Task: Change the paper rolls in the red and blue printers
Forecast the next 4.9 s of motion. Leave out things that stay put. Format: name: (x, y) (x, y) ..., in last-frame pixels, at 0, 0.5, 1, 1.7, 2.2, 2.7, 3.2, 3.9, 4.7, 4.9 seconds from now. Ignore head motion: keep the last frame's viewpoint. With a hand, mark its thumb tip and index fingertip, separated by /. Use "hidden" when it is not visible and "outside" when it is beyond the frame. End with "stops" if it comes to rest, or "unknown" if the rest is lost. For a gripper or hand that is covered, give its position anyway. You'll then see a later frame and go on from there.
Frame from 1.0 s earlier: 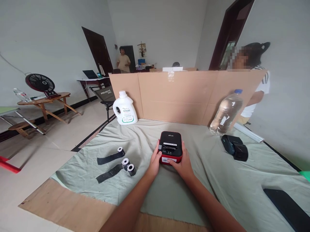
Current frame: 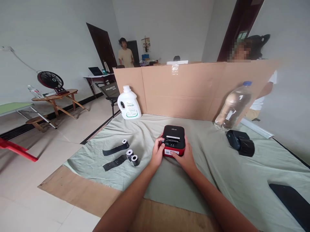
small black paper roll: hidden hidden hidden hidden hidden hidden (133, 138) (133, 146) stops
black paper roll with white core: (124, 144) (124, 144) (124, 144) (124, 144) (124, 144) (124, 144) (124, 144) (124, 144) (153, 136) (164, 136)
right hand: (172, 151)/(185, 136) (172, 151)/(184, 136) (182, 137)/(179, 134) (174, 131)/(174, 133) (176, 135)/(172, 135) (174, 136)/(174, 134) (132, 139)/(134, 136) (135, 143)/(130, 138) (151, 133)/(149, 128) (163, 137)/(160, 129)

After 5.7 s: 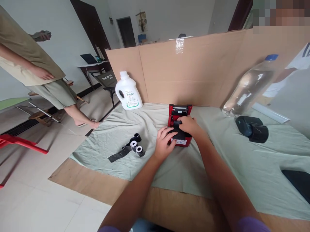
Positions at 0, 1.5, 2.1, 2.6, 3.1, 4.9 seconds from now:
red and black printer: (180, 131) (179, 129) (179, 130) (133, 109) (130, 112) (131, 112)
dark blue printer: (251, 128) (251, 128) (251, 128) (251, 128) (251, 128) (183, 136)
left hand: (174, 139)/(177, 134) (172, 134)/(171, 125) (170, 134)/(171, 125) (124, 113)/(128, 105) (122, 110)/(124, 107) (212, 189)/(215, 187)
right hand: (181, 125)/(176, 124) (188, 127)/(185, 117) (181, 142)/(186, 122) (132, 119)/(136, 100) (133, 116)/(134, 107) (178, 134)/(188, 125)

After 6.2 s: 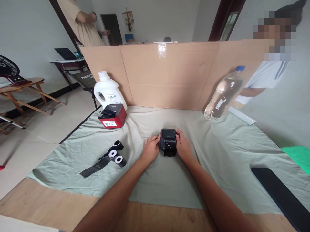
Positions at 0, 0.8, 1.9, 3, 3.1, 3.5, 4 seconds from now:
dark blue printer: (168, 142) (165, 142) (166, 145) (155, 145) (154, 145) (153, 146) (149, 148)
left hand: (156, 144)/(161, 135) (156, 144)/(161, 135) (160, 140)/(162, 135) (163, 142)/(162, 134) stops
right hand: (177, 135)/(175, 129) (178, 135)/(177, 129) (180, 136)/(178, 131) (173, 125)/(175, 126) (172, 126)/(173, 125) (170, 131)/(171, 131) (168, 132)/(170, 129)

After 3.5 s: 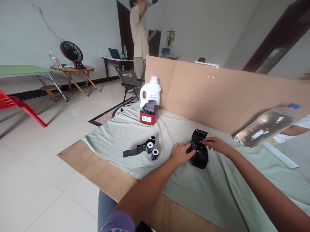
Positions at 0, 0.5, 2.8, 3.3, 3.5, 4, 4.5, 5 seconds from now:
black paper roll with long glossy tail: (150, 148) (150, 148) (150, 147) (159, 132) (180, 134) (200, 146) (196, 143) hidden
black paper roll with curled tail: hidden (200, 146) (156, 133) stops
right hand: (202, 143)/(201, 144) (201, 144)/(202, 142) (148, 149)/(155, 150) (162, 128)/(161, 133) (181, 130)/(178, 128) (202, 146)/(198, 145) (200, 144)/(194, 141) (202, 138)/(205, 132)

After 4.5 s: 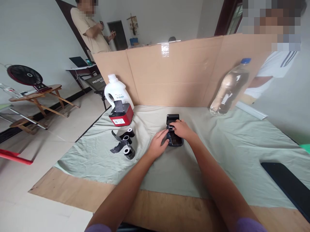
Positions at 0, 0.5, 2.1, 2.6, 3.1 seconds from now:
dark blue printer: (174, 133) (174, 132) (182, 136) (239, 128) (237, 126)
left hand: (168, 140)/(170, 130) (171, 143)/(176, 138) (183, 147)/(179, 129) (243, 139)/(228, 125) (235, 130)/(224, 118)
right hand: (174, 128)/(170, 126) (174, 121)/(177, 114) (192, 132)/(185, 128) (249, 118)/(235, 121) (265, 124)/(259, 121)

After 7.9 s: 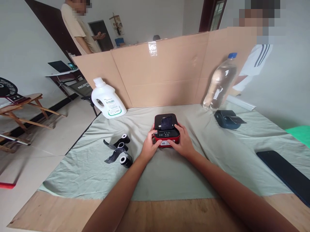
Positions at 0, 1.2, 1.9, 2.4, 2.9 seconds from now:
black paper roll with white core: hidden (165, 123) (146, 116) (122, 123) (123, 128)
left hand: (160, 140)/(157, 132) (160, 139)/(156, 127) stops
right hand: (168, 139)/(174, 125) (167, 127)/(165, 127) (145, 119)/(145, 116) (122, 126)/(125, 122) (127, 131)/(123, 128)

